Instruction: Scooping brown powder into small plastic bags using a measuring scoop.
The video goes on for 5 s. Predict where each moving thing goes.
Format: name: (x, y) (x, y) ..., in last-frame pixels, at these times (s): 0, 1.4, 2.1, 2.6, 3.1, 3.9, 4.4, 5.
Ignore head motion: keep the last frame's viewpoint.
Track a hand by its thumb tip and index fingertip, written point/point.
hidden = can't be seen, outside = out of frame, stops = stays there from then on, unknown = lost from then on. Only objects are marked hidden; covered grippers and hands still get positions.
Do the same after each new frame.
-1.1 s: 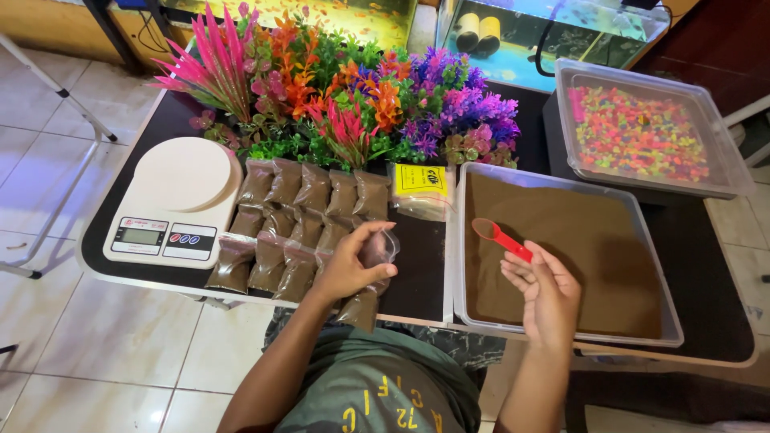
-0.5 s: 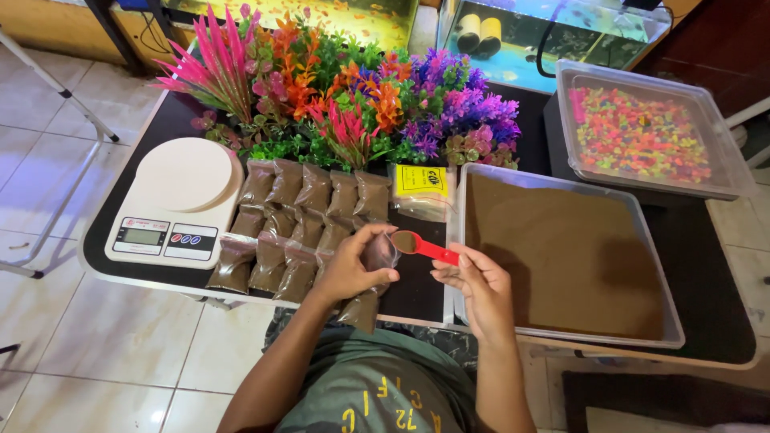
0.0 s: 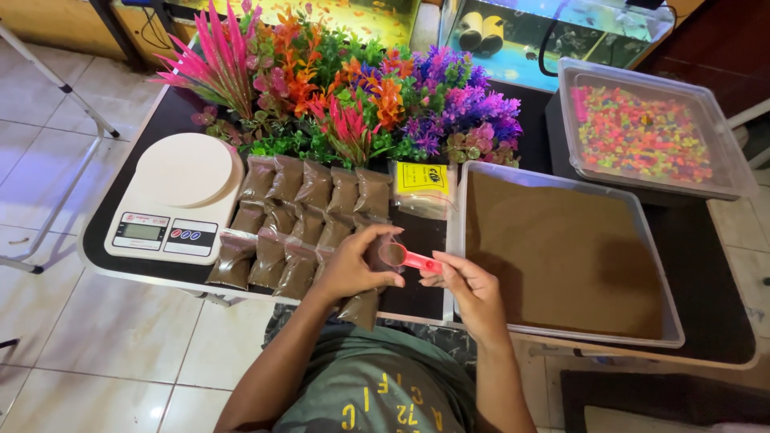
red measuring scoop: (410, 259) (410, 265) (405, 268) (404, 268) (401, 260) (481, 234) (518, 254) (494, 266)
small clear plastic bag: (381, 256) (385, 258) (383, 259) (385, 258) (383, 259) (364, 237) (358, 237) (371, 236)
left hand: (404, 288)/(400, 233) (406, 290)/(403, 236) (407, 290)/(405, 237) (405, 291)/(404, 238) (405, 279)/(405, 233) (328, 220)/(361, 192) (328, 218)/(362, 194) (371, 244)/(375, 197)
right hand: (445, 268)/(434, 251) (436, 275)/(424, 260) (439, 272)/(424, 267) (437, 272)/(423, 269) (434, 274)/(421, 269) (511, 255)/(507, 239) (537, 266)/(533, 251) (518, 272)/(509, 259)

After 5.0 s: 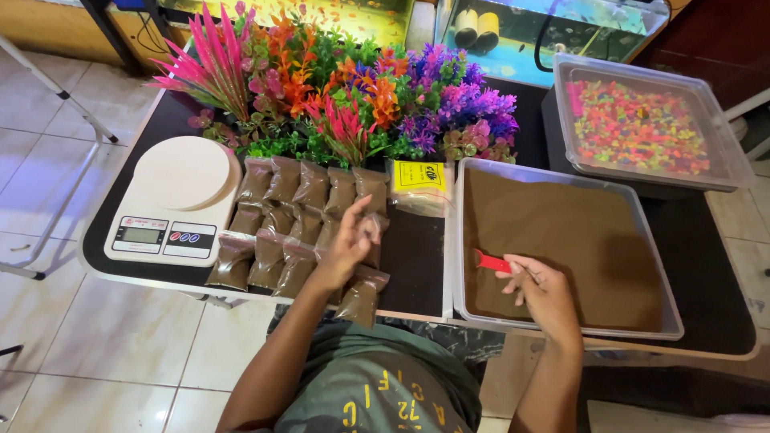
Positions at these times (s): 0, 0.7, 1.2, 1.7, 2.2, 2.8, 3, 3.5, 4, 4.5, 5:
red measuring scoop: (491, 262) (511, 246) (520, 243) (522, 243) (465, 241) (417, 252) (414, 254) (409, 256) (403, 256) (401, 254) (498, 241)
small clear plastic bag: (367, 235) (375, 243) (376, 245) (379, 247) (380, 249) (377, 254) (377, 253) (379, 254) (380, 255) (378, 255) (390, 251)
left hand: (367, 242)/(370, 195) (393, 268)/(389, 214) (393, 266)/(390, 216) (394, 268)/(393, 222) (396, 274)/(394, 226) (399, 282)/(399, 229) (400, 283)/(400, 229) (400, 282)/(400, 231) (400, 282)/(400, 231) (402, 281)/(400, 231) (404, 270)/(411, 230)
right hand: (515, 267)/(506, 255) (545, 255)/(537, 247) (555, 255)/(545, 245) (559, 258)/(548, 247) (507, 250)/(493, 239) (456, 258)/(442, 247) (451, 260)/(439, 248) (442, 266)/(431, 254) (430, 273)/(420, 261) (427, 275)/(418, 265) (521, 262)/(522, 245)

